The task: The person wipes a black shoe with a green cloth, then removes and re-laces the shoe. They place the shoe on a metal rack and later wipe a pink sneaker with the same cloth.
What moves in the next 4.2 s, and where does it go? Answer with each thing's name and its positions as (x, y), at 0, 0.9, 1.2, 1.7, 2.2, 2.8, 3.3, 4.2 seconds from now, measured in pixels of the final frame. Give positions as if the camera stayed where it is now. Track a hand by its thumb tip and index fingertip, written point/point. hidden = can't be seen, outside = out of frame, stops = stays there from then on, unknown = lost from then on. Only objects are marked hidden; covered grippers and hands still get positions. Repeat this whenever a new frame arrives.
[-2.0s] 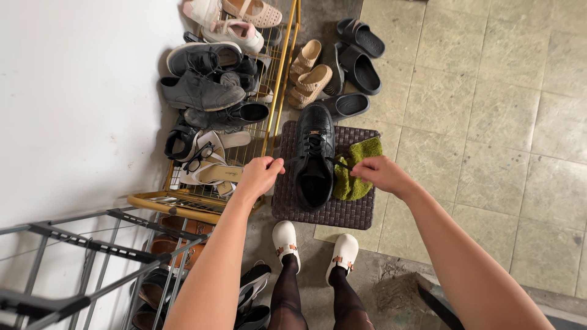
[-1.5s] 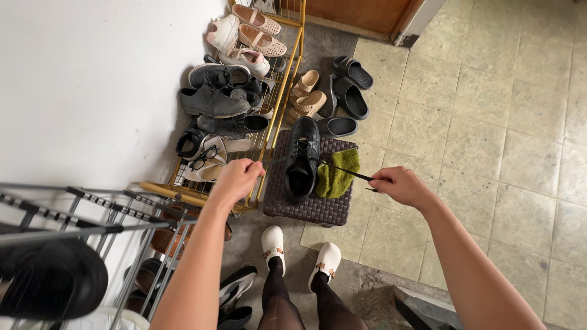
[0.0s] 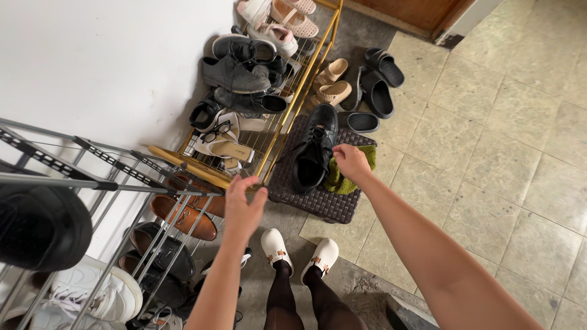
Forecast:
black shoelace: (317, 144) (331, 166) (340, 175) (353, 187) (346, 188) (322, 149) (335, 149) (326, 172)
left hand: (264, 190)/(256, 180) (325, 180)/(327, 172) (349, 186)/(352, 173) (360, 199)/(355, 200) (353, 193)/(357, 184) (317, 158)/(315, 153) (322, 159)/(319, 151) (339, 189)/(341, 197)
right hand: (336, 153)/(335, 148) (348, 171)/(338, 171) (365, 190)/(353, 181) (367, 195)/(366, 194) (355, 196)/(345, 173) (352, 159)/(349, 156) (347, 162)/(347, 153) (363, 197)/(354, 187)

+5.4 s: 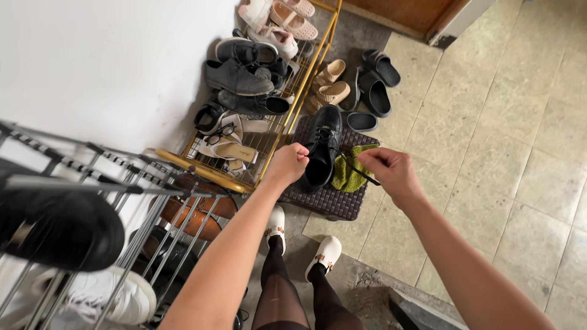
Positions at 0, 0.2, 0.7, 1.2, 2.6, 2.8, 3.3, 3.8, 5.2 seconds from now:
black shoelace: (338, 154) (330, 152) (333, 148) (336, 149) (318, 138) (321, 144) (332, 142) (334, 141) (337, 136)
left hand: (305, 158)/(305, 154) (315, 161)/(313, 153) (318, 154)/(320, 151) (325, 156)/(325, 152) (241, 111)/(249, 115) (277, 154)/(277, 154) (321, 150)/(321, 141) (316, 147)/(314, 150) (320, 142)/(324, 137)
right hand: (360, 156)/(357, 156) (356, 153)/(352, 156) (333, 155)/(333, 158) (334, 155)/(336, 157) (345, 166)/(350, 152) (346, 172)/(348, 150) (347, 171)/(352, 155) (345, 167)/(352, 154) (350, 153)/(352, 149)

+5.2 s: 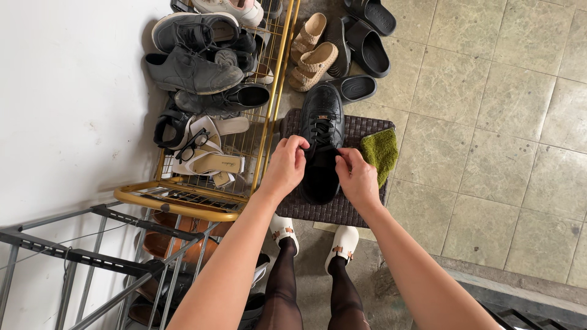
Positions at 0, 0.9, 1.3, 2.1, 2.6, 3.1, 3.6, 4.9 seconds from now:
black shoelace: (320, 140) (316, 140) (314, 139) (309, 186) (326, 222) (352, 198) (324, 166) (332, 145)
left hand: (301, 151)/(305, 144) (290, 164)/(288, 165) (299, 148)/(299, 142) (304, 223)/(304, 228) (380, 306)/(370, 304) (412, 234)/(414, 227) (273, 124)/(270, 125) (335, 158)/(331, 159)
right hand: (338, 158)/(340, 151) (336, 158)/(337, 151) (332, 160)/(334, 153) (330, 207)/(327, 192) (334, 217)/(330, 212) (417, 238)/(415, 242) (393, 176)/(381, 174) (350, 159)/(346, 156)

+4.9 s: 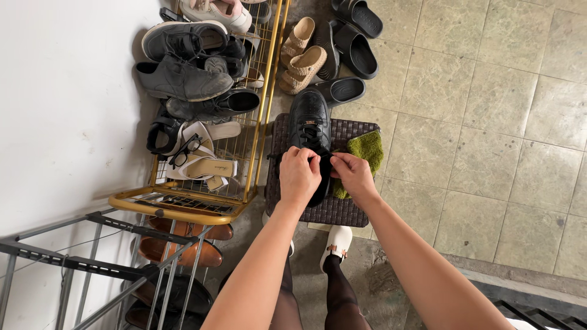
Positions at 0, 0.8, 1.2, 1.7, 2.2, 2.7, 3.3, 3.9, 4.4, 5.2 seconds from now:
black shoelace: (316, 146) (316, 148) (316, 145) (316, 144) (318, 147) (315, 151) (314, 143) (315, 143) (311, 147) (302, 167)
left hand: (318, 158)/(313, 159) (314, 155)/(310, 154) (316, 152)/(313, 153) (318, 154)/(315, 155) (309, 161)/(286, 133) (300, 163)/(285, 146) (288, 154)/(286, 157) (303, 148)/(298, 149) (298, 155)/(289, 162) (252, 183)/(259, 195)
right hand: (333, 158)/(330, 156) (327, 160)/(324, 156) (330, 154)/(324, 154) (327, 154)/(324, 153) (353, 144)/(348, 144) (411, 156)/(413, 146) (349, 155)/(350, 156) (328, 155)/(327, 151) (332, 153)/(335, 163) (367, 180)/(365, 195)

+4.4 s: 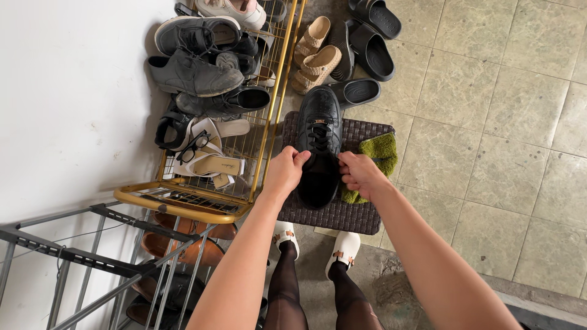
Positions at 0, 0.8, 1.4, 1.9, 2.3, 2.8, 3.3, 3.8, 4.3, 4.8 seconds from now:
black shoelace: (320, 147) (313, 164) (301, 195) (315, 194) (327, 174) (324, 169) (319, 152) (315, 158) (323, 146) (320, 142)
left hand: (307, 153)/(297, 160) (262, 175)/(267, 189) (273, 214)/(263, 213) (338, 192)/(314, 189) (322, 138)/(334, 161) (325, 153)/(330, 169) (283, 137)/(283, 132) (229, 162)/(224, 157) (305, 151)/(307, 139) (294, 142)/(296, 142)
right hand: (341, 154)/(343, 164) (376, 182)/(373, 197) (367, 200)/(347, 190) (311, 190)/(307, 183) (338, 182)/(331, 173) (349, 179)/(325, 161) (356, 167)/(350, 156) (410, 171)/(415, 163) (332, 161)/(342, 139) (344, 151)/(346, 149)

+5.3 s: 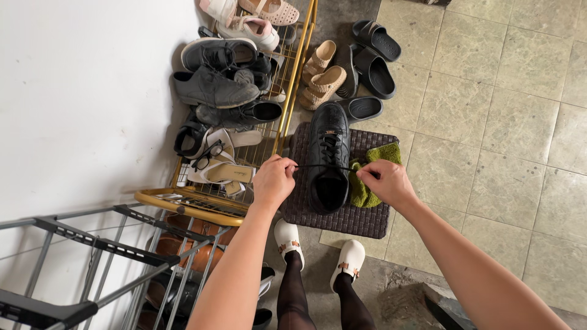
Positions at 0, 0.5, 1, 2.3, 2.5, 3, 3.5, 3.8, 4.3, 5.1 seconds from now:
black leather sneaker: (328, 157) (328, 157) (328, 157) (328, 157) (328, 157) (328, 157) (322, 167) (303, 165) (228, 208) outside
black shoelace: (327, 164) (329, 162) (335, 150) (329, 156) (329, 156) (326, 169) (318, 158) stops
left hand: (291, 168)/(295, 168) (317, 142)/(324, 150) (332, 155)/(338, 147) (321, 150)/(326, 161) (324, 154)/(325, 158) (296, 163)/(292, 170) (292, 182)/(288, 181) (289, 178)/(302, 187) (238, 203)/(258, 200) outside
right hand: (359, 174)/(362, 176) (360, 153)/(349, 157) (343, 151)/(338, 143) (333, 162)/(338, 157) (331, 163)/(338, 159) (358, 187)/(364, 190) (333, 192)/(343, 160) (323, 186)/(325, 169) (271, 226)/(268, 199) outside/(195, 309)

